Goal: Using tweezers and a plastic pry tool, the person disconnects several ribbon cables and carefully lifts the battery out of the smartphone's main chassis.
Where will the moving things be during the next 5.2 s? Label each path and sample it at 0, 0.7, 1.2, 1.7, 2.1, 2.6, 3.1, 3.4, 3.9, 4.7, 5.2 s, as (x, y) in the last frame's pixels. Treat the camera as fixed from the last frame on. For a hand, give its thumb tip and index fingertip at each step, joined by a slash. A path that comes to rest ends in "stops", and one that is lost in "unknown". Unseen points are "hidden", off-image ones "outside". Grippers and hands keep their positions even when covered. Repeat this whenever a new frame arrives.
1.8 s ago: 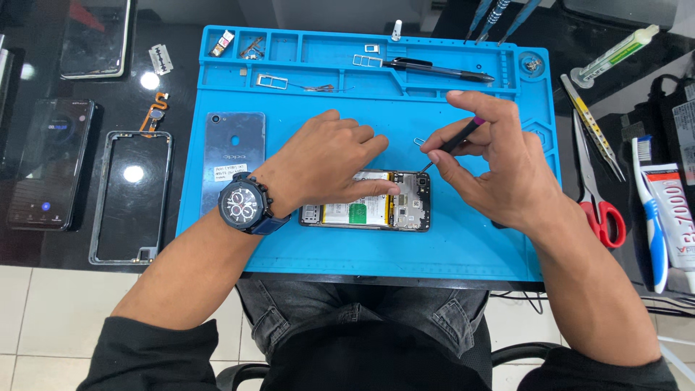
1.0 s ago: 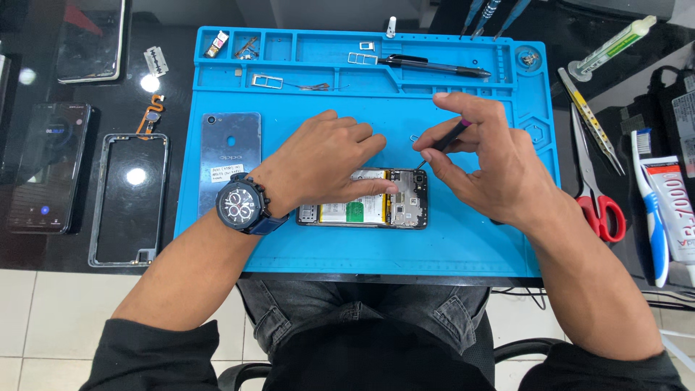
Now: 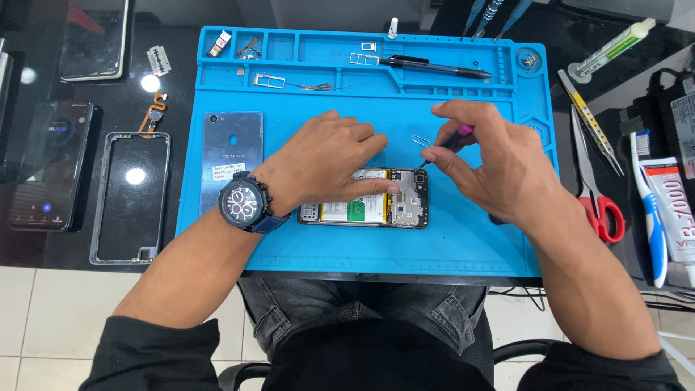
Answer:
right hand: (428, 161)/(443, 112) (440, 163)/(439, 111) (435, 166)/(437, 113) (431, 166)/(436, 112) (431, 166)/(438, 116) (437, 168)/(440, 127) (426, 176)/(439, 121) (425, 174)/(441, 121) (431, 167)/(440, 123) (433, 164)/(442, 115) (428, 174)/(445, 128)

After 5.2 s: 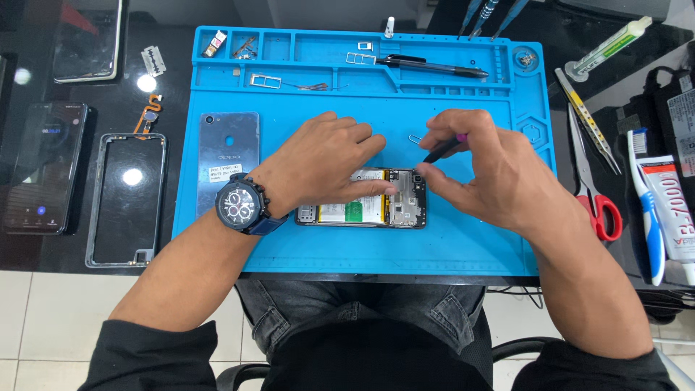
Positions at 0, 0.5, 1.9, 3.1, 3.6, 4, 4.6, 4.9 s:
black precision screwdriver with magenta cap: (442, 151) (443, 150) (445, 151) (452, 147) (458, 147) (454, 149) (612, 71) (664, 42)
left hand: (395, 192)/(369, 157) (395, 194)/(368, 158) (395, 193)/(366, 159) (403, 172)/(401, 162) (400, 160)/(386, 157) (393, 146)/(379, 150) (396, 154)/(391, 148) (454, 137)/(455, 132)
right hand: (425, 175)/(442, 129) (426, 170)/(439, 118) (431, 168)/(443, 134) (432, 164)/(463, 131) (445, 167)/(455, 126) (442, 168)/(448, 128) (565, 52)/(643, 41) (649, 16)/(694, 20)

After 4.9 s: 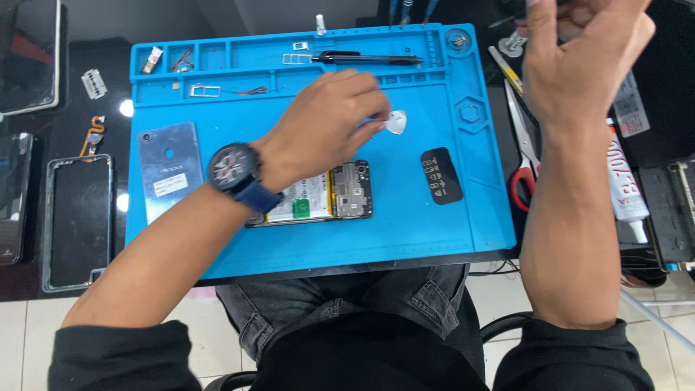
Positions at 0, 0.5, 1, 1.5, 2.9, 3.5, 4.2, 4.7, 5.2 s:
black precision screwdriver with magenta cap: (556, 9) (560, 5) (483, 49) (379, 139) (374, 137) (372, 141) (378, 135) (377, 136) (371, 139)
left hand: (382, 124)/(381, 119) (456, 102)/(464, 109) (356, 101)/(351, 92) (305, 169)/(297, 143) (300, 169)/(293, 143) stops
right hand: outside outside (441, 50)/(487, 15) (362, 157)/(366, 121) (361, 155)/(360, 114) (366, 158)/(359, 121) (362, 154)/(369, 112) (364, 153)/(369, 113) (368, 161)/(359, 111)

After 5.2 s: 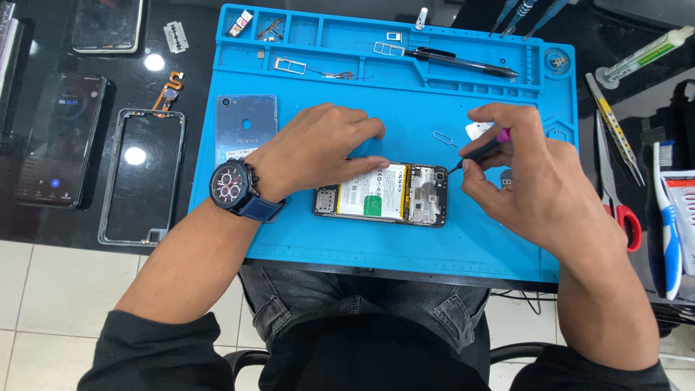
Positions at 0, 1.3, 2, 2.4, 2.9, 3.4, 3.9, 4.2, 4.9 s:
black precision screwdriver with magenta cap: (482, 151) (486, 151) (481, 154) (482, 155) (483, 153) (470, 160) (480, 151) (475, 152) (490, 156)
right hand: (469, 173)/(479, 120) (467, 166)/(481, 120) (464, 173)/(479, 129) (469, 175)/(482, 141) (461, 174)/(486, 137) (456, 176)/(459, 129) (458, 158)/(468, 118) (476, 159)/(466, 121) (481, 167)/(498, 139)

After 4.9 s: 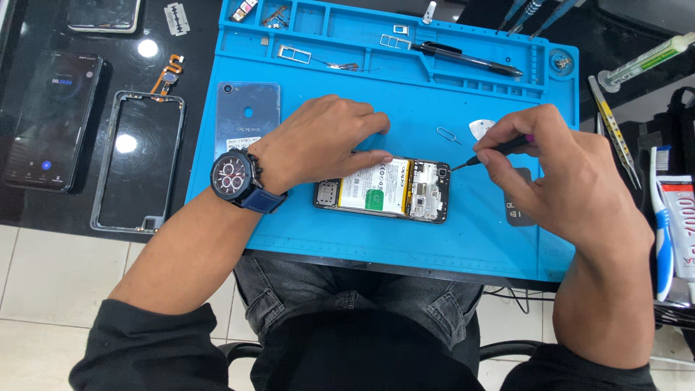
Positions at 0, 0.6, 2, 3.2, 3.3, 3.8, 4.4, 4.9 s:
black precision screwdriver with magenta cap: (495, 152) (492, 156) (625, 106) (684, 65) (680, 66) (509, 131) (472, 153) (474, 156)
left hand: (389, 160)/(374, 138) (387, 162)/(378, 136) (448, 156)/(441, 157) (547, 122)/(561, 117) (517, 126)/(531, 108) (408, 160)/(407, 133) (407, 166)/(404, 137) (409, 166)/(404, 137)
right hand: (485, 164)/(504, 135) (482, 173)/(486, 142) (568, 100)/outside outside/(685, 61) outside (485, 143)/(546, 98) (451, 169)/(502, 132) (468, 174)/(495, 139)

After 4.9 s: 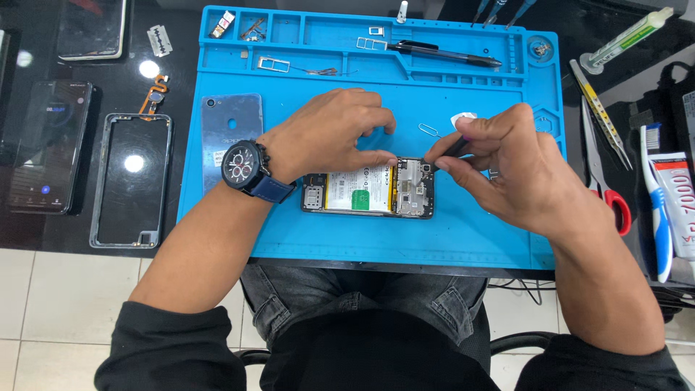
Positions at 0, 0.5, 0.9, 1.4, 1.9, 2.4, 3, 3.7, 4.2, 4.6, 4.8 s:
black precision screwdriver with magenta cap: (452, 150) (451, 157) (451, 159) (458, 162) (463, 159) (463, 159) (464, 156) (456, 159) (458, 158) stops
right hand: (449, 168)/(469, 132) (431, 174)/(452, 142) (438, 175)/(444, 144) (447, 183)/(456, 155) (446, 171)/(466, 143) (448, 172)/(467, 144) (445, 168)/(468, 142) (441, 178)/(457, 147) (435, 179)/(471, 142) (444, 173)/(463, 149) (446, 173)/(471, 145)

